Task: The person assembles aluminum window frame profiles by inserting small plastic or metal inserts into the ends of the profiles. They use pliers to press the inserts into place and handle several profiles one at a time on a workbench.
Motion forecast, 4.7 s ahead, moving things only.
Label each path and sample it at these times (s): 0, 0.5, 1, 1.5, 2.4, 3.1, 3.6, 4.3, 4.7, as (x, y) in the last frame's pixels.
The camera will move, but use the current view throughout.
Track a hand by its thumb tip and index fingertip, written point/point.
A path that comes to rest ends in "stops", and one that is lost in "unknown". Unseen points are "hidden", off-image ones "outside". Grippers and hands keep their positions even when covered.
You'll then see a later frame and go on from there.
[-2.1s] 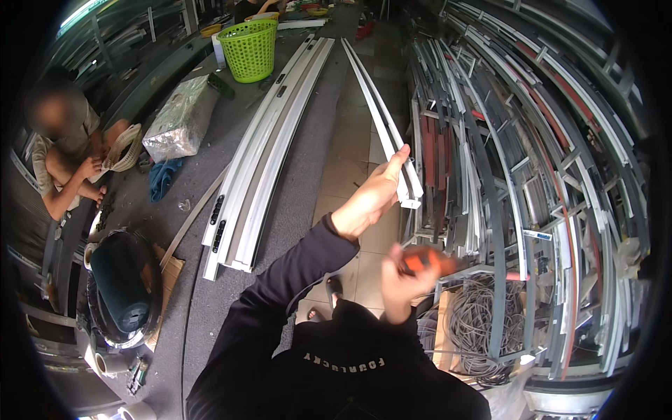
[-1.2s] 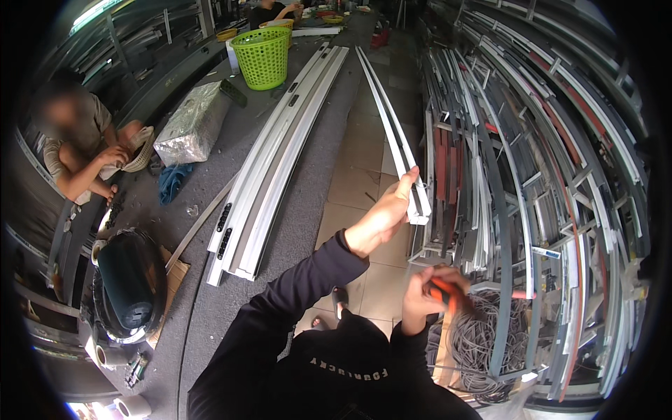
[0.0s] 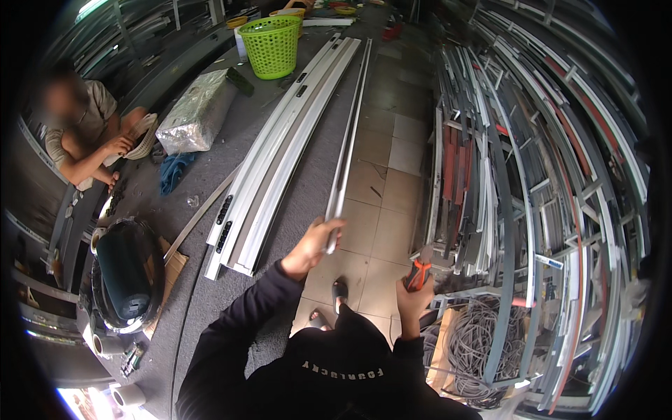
narrow white aluminum channel: (351, 131) (324, 156) (301, 164) (301, 164) (301, 164) (336, 177) (327, 179) (305, 201) (299, 202)
wide white profile with gray strip: (295, 145) (295, 145) (295, 145) (295, 145) (295, 145) (295, 145) (295, 145) (301, 155) (294, 160)
orange-handled pliers: (420, 270) (402, 244) (374, 231) (438, 198) (301, 46) stops
left hand: (342, 220)/(339, 223) (284, 282)/(273, 264) (349, 196)/(351, 186) (394, 127)/(395, 118) (343, 77)/(339, 73) (349, 61)/(346, 58) (350, 70)/(346, 67) (300, 161)/(296, 175) (301, 151)/(295, 164)
right hand: (402, 276)/(416, 278) (387, 255)/(396, 250) (387, 244)/(390, 232) (445, 209)/(446, 204) (323, 62)/(319, 68) (365, 72)/(357, 69) (364, 71)/(356, 70) (354, 66)/(350, 59) (354, 66)/(343, 61)

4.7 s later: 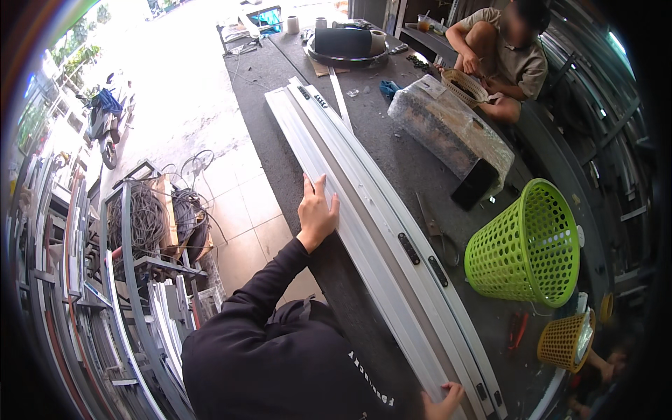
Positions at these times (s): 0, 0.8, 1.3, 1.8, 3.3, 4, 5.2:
narrow white aluminum channel: (344, 233) (337, 228) (311, 273) (317, 283) (328, 293) (344, 288) (349, 283)
wide white profile with gray strip: (360, 225) (352, 217) (331, 263) (339, 276) (352, 285) (367, 282) (372, 278)
left hand: (333, 196)/(320, 176) (292, 104)/(285, 104) (275, 99)/(262, 96) (275, 90)/(260, 88) (276, 88)/(261, 90) (280, 86)/(264, 88) (305, 76)/(299, 66)
right hand: (426, 392)/(447, 383) (403, 289)/(406, 295) (402, 289)/(404, 294) (401, 275)/(402, 285) (465, 362)/(464, 365) outside outside

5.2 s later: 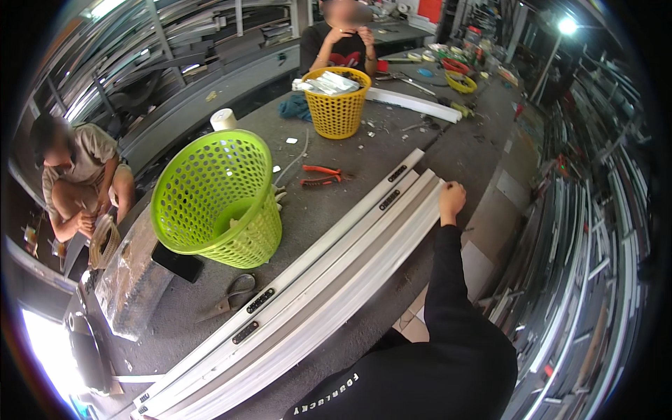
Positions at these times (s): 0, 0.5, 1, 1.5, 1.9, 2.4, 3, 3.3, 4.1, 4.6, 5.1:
narrow white aluminum channel: (310, 341) (323, 331) (349, 300) (348, 295) (340, 306) (341, 305) (325, 316) (334, 342) (320, 366) (300, 353) (241, 288)
wide white profile with gray strip: (297, 325) (300, 314) (299, 295) (284, 292) (279, 299) (277, 297) (270, 297) (286, 313) (277, 329) (267, 307) (219, 298)
left hand: (129, 406)/(123, 409) (311, 318)/(295, 297) (307, 299)/(295, 291) (292, 299)/(286, 300) (292, 299)/(289, 300) (292, 301)/(286, 302) (297, 297)/(289, 298) (319, 316)/(311, 316) (382, 336)/(360, 296) (365, 326)/(344, 290) (339, 411)/(317, 410)
right hand: (448, 183)/(449, 185) (426, 178)/(426, 169) (415, 182)/(415, 178) (408, 179)/(409, 179) (409, 179)/(410, 179) (408, 179)/(411, 180) (408, 176)/(411, 178) (431, 195)/(438, 196) (450, 266)/(427, 231) (445, 268)/(422, 227) (341, 343)/(319, 316)

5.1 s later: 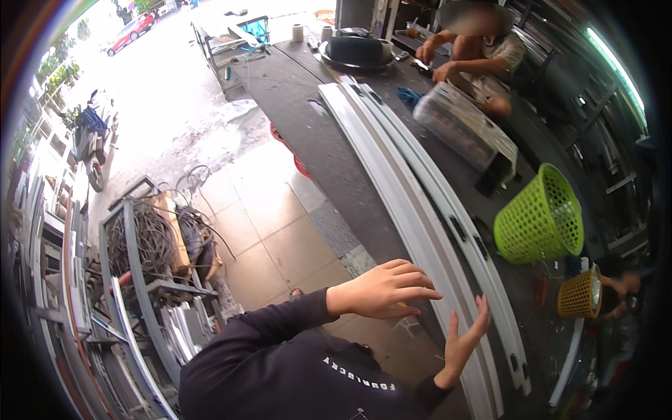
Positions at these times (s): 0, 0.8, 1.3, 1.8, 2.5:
roll of plastic wrap: (297, 34) (297, 34) (302, 34) (300, 36) (224, 328)
left hand: (415, 313)/(440, 294) (245, 176)/(266, 180) (239, 134)/(249, 143) (236, 136)/(238, 137) (268, 242)/(279, 247)
right hand: (454, 315)/(486, 298) (297, 83)/(297, 68) (300, 39)/(310, 29) (298, 40)/(305, 36) (243, 320)/(240, 320)

